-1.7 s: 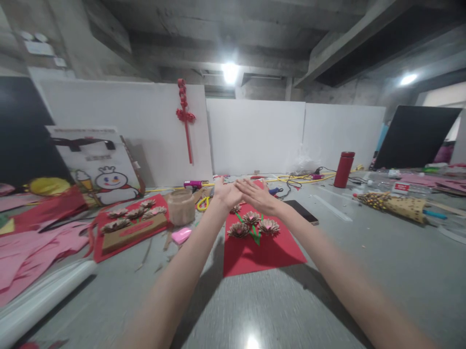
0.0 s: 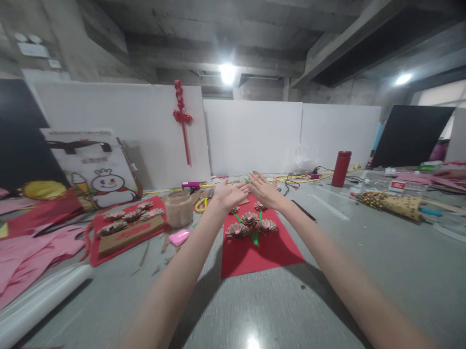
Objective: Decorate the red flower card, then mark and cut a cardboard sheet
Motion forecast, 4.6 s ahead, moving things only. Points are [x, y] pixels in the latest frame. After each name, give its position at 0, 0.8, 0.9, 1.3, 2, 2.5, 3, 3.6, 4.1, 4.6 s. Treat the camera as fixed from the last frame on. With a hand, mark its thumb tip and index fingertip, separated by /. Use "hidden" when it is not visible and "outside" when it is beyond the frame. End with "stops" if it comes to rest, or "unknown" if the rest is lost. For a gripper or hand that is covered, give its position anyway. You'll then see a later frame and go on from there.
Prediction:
left hand: [232, 178]/[250, 180] [223, 179]/[244, 177] [224, 179]/[245, 177] [220, 180]/[242, 180] [230, 179]/[249, 182] stops

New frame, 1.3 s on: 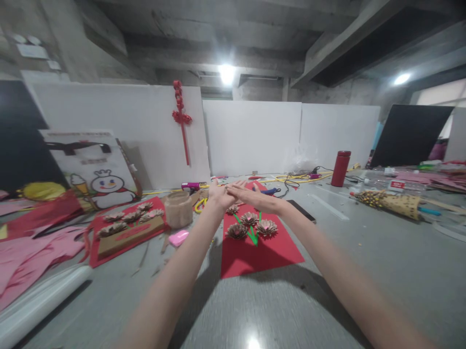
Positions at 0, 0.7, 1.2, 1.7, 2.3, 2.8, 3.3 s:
left hand: [219, 180]/[242, 180] [229, 179]/[248, 182] stops
right hand: [236, 196]/[224, 189] [250, 179]/[244, 172] [243, 192]/[235, 184] [244, 191]/[234, 184] [243, 190]/[235, 182] [243, 189]/[234, 180] [243, 191]/[235, 184]

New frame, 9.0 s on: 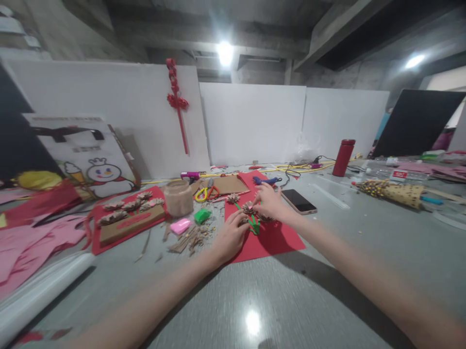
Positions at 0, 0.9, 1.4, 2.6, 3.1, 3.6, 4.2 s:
right hand: [254, 207]/[253, 209] [262, 232]/[261, 239] [261, 232]/[258, 238] [259, 233]/[253, 235] [264, 231]/[257, 234] [265, 234]/[256, 236] [265, 236]/[258, 239]

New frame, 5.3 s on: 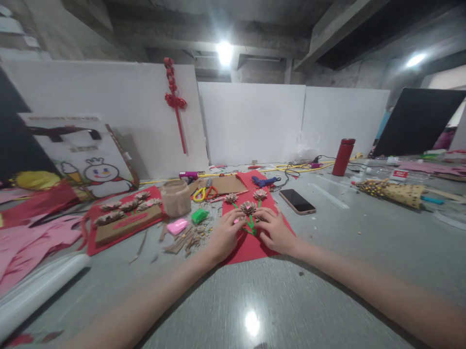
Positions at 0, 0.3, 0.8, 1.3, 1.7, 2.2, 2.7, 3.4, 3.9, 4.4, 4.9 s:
left hand: [240, 228]/[251, 224] [233, 226]/[240, 223] [230, 227]/[239, 222] [229, 228]/[239, 220] [229, 228]/[239, 220] [229, 230]/[238, 221] [230, 230]/[238, 221] [229, 231]/[238, 222] [232, 236]/[242, 228] [236, 244]/[243, 247] [236, 244]/[242, 248]
right hand: [263, 233]/[253, 232] [259, 236]/[248, 235] [250, 243]/[243, 232] [249, 246]/[241, 230] [248, 246]/[241, 231] [243, 239]/[240, 233] [243, 241]/[238, 231] [245, 236]/[239, 231] [262, 234]/[251, 224] [260, 237]/[255, 237] [263, 237]/[259, 240]

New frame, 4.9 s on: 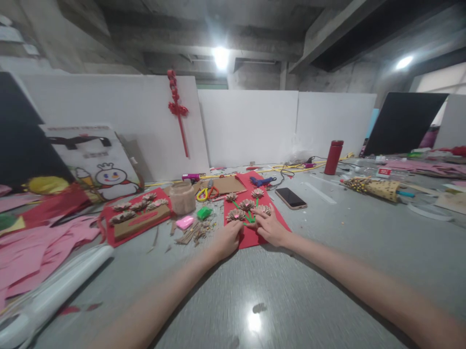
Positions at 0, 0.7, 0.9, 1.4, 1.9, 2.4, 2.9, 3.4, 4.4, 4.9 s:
left hand: [237, 235]/[242, 237] [240, 232]/[247, 220] [242, 235]/[250, 224] [244, 236]/[253, 222] [245, 237]/[256, 223] [231, 227]/[232, 208] [231, 228]/[233, 214] [231, 229]/[234, 215] [235, 229]/[242, 218] [235, 229]/[242, 217]
right hand: [260, 227]/[256, 231] [261, 223]/[254, 222] [262, 221]/[257, 221] [262, 219]/[258, 219] [262, 218]/[258, 216] [260, 222]/[256, 222] [256, 229]/[250, 227] [252, 237]/[243, 226] [264, 213]/[259, 216] [262, 214]/[259, 218]

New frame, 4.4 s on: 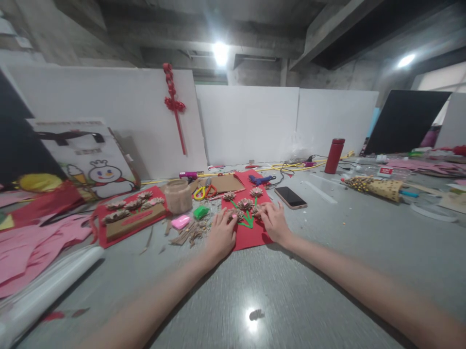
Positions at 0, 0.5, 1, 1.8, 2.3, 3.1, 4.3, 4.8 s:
left hand: [233, 230]/[240, 218] [233, 230]/[240, 217] [242, 231]/[249, 224] [251, 238]/[255, 225] [251, 238]/[252, 223] [250, 237]/[246, 218] [252, 239]/[254, 220] [209, 203]/[208, 199]
right hand: [263, 213]/[258, 216] [260, 214]/[257, 218] [256, 220]/[255, 226] [262, 214]/[257, 215] [262, 213]/[258, 216] [261, 214]/[257, 217] [260, 215]/[257, 218] [259, 186]/[257, 186]

